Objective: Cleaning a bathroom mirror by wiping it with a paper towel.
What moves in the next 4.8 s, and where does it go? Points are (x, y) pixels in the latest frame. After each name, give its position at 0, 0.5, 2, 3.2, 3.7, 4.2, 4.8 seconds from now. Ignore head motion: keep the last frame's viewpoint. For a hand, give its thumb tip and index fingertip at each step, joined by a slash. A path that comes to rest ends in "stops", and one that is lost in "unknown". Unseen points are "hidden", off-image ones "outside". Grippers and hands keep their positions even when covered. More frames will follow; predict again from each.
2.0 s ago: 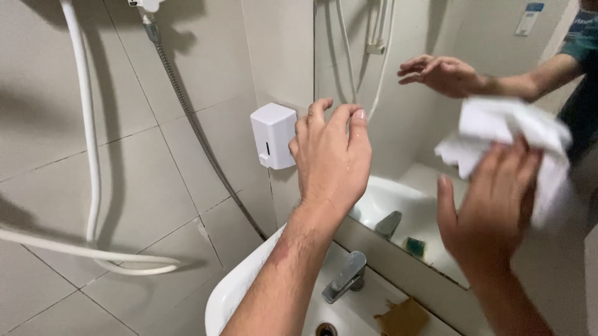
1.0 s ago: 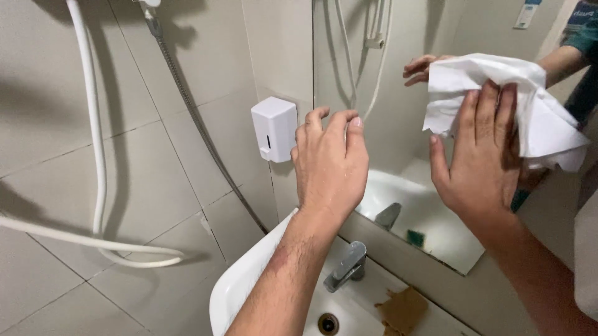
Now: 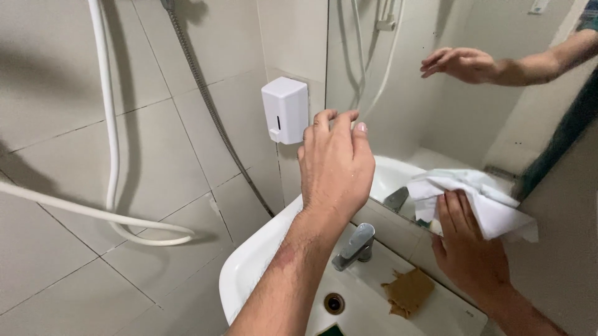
white paper towel: (470, 197) (475, 190) (387, 160) (353, 154) (402, 181) (442, 194) (364, 155)
left hand: (359, 127)/(353, 117) (360, 134)/(354, 123) (300, 139)/(301, 122) (280, 142)/(281, 125) (303, 148)/(305, 133) (336, 154)/(332, 136) (304, 139)/(295, 117)
right hand: (434, 238)/(442, 195) (441, 228)/(449, 190) (366, 196)/(363, 167) (347, 192)/(335, 171) (402, 222)/(385, 191) (456, 212)/(457, 203) (359, 170)/(362, 165)

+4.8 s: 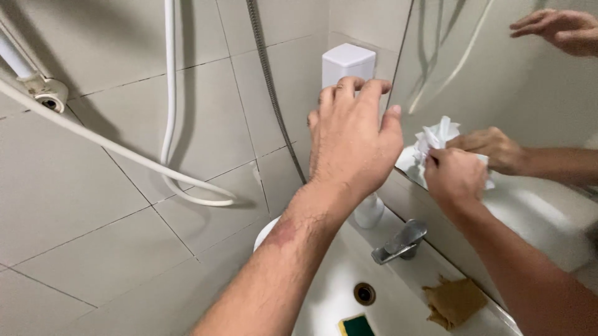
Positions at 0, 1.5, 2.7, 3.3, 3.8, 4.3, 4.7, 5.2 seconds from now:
white paper towel: (435, 145) (387, 124) (530, 202) (510, 207) (487, 207) (497, 210) (533, 172) (551, 186)
left hand: (394, 114)/(384, 87) (348, 115)/(339, 91) (419, 133)/(411, 108) (439, 129)/(429, 101) (437, 134)/(428, 107) (428, 143)/(421, 119) (431, 144)/(424, 121) (447, 152)/(441, 129)
right hand: (427, 161)/(430, 156) (383, 157)/(376, 139) (494, 218)/(482, 215) (515, 216)/(515, 214) (488, 209)/(487, 192) (473, 218)/(466, 208) (494, 183)/(500, 181) (529, 197)/(536, 198)

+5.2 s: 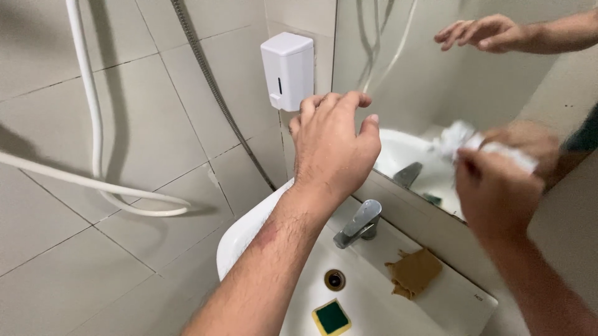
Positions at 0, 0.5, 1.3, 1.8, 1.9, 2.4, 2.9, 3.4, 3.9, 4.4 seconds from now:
white paper towel: (477, 146) (485, 154) (466, 215) (462, 208) (447, 205) (370, 119) (349, 98) (363, 143) (332, 163) (335, 176)
left hand: (372, 123)/(365, 103) (380, 133)/(376, 123) (382, 141)/(383, 138) (381, 141)/(381, 139) (377, 135)/(378, 134) (331, 90)/(331, 88) (308, 71)/(309, 70) (305, 98)/(305, 97) (326, 164)/(302, 165) (328, 188)/(312, 171)
right hand: (460, 159)/(467, 159) (476, 167)/(479, 170) (467, 226)/(468, 219) (463, 217)/(463, 211) (454, 211)/(454, 207) (379, 123)/(377, 119) (353, 108)/(353, 108) (370, 148)/(373, 135) (340, 181)/(349, 181) (331, 196)/(340, 178)

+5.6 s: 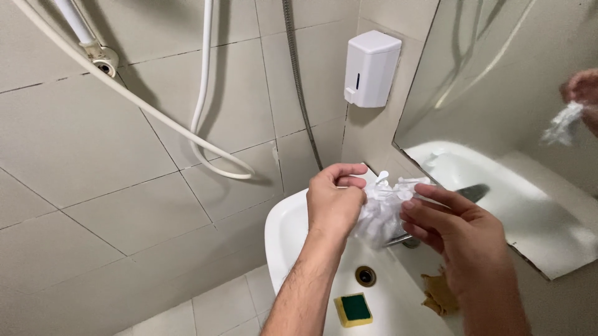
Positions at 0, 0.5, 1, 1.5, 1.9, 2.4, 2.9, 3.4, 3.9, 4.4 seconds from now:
white paper towel: (385, 207) (368, 206) (396, 202) (424, 185) (448, 141) (438, 154) (442, 163) (420, 146) (436, 150) (420, 189)
left hand: (357, 198)/(363, 172) (352, 188)/(357, 160) (362, 179)/(370, 156) (355, 214)/(358, 200) (386, 137)/(390, 144) (407, 155)/(406, 165) (370, 169)/(378, 177) (375, 115)/(362, 136) (350, 144)/(354, 152) (399, 137)/(401, 153)
right hand: (419, 203)/(420, 192) (436, 198)/(428, 207) (424, 197)/(416, 206) (489, 161)/(459, 156) (512, 109)/(469, 104) (460, 137)/(483, 127) (493, 141)/(506, 137) (469, 110)/(471, 91) (506, 111)/(495, 99) (452, 118)/(426, 132)

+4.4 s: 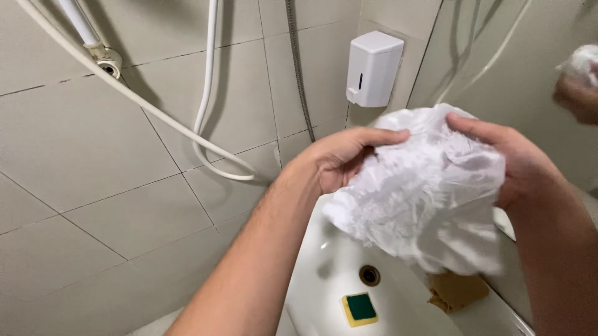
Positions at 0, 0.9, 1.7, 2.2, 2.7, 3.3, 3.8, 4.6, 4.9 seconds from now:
white paper towel: (425, 187) (410, 181) (432, 176) (453, 170) (593, 146) outside (593, 159) (548, 195) (548, 154)
left hand: (406, 135)/(406, 151) (361, 161)/(365, 134) (388, 133)/(369, 130) (454, 131)/(445, 138) (542, 139)/(555, 150) (452, 101)/(459, 95) (434, 113)/(453, 109) (399, 146)/(423, 132) (402, 150)/(425, 136)
right hand: (457, 116)/(430, 131) (451, 173)/(450, 155) (488, 154)/(500, 157) (491, 156)/(485, 140) (590, 142)/(573, 159) outside/(593, 149) outside/(584, 174) (521, 187)/(514, 196) (526, 158)/(509, 170)

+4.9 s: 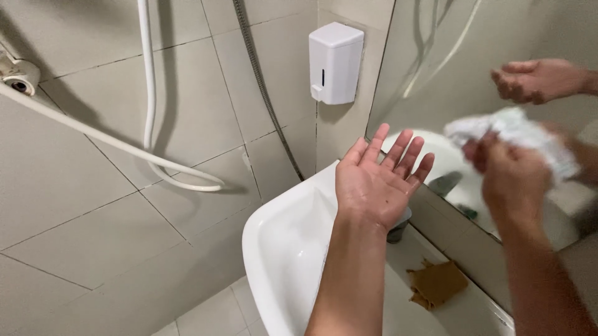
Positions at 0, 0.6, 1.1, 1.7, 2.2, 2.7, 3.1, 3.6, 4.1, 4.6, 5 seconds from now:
white paper towel: (512, 135) (519, 149) (537, 149) (533, 197) (496, 199) (441, 156) (412, 133) (386, 119) (439, 155) (516, 201) (551, 168)
left hand: (362, 145)/(386, 129) (367, 148)/(393, 131) (369, 150)/(395, 135) (372, 155)/(398, 139) (377, 152)/(404, 137) (358, 131)/(385, 117) (338, 107)/(363, 99) (325, 112)/(350, 104) (352, 113)/(376, 106) (377, 124)/(403, 116) (398, 121)/(422, 113)
right hand: (491, 142)/(477, 156) (507, 152)/(493, 154) (527, 161)/(512, 164) (530, 203)/(512, 200) (486, 197)/(473, 205) (415, 167)/(414, 170) (395, 139)/(391, 143) (384, 135)/(381, 141) (427, 152)/(418, 161) (516, 202)/(516, 202) (562, 177)/(540, 181)

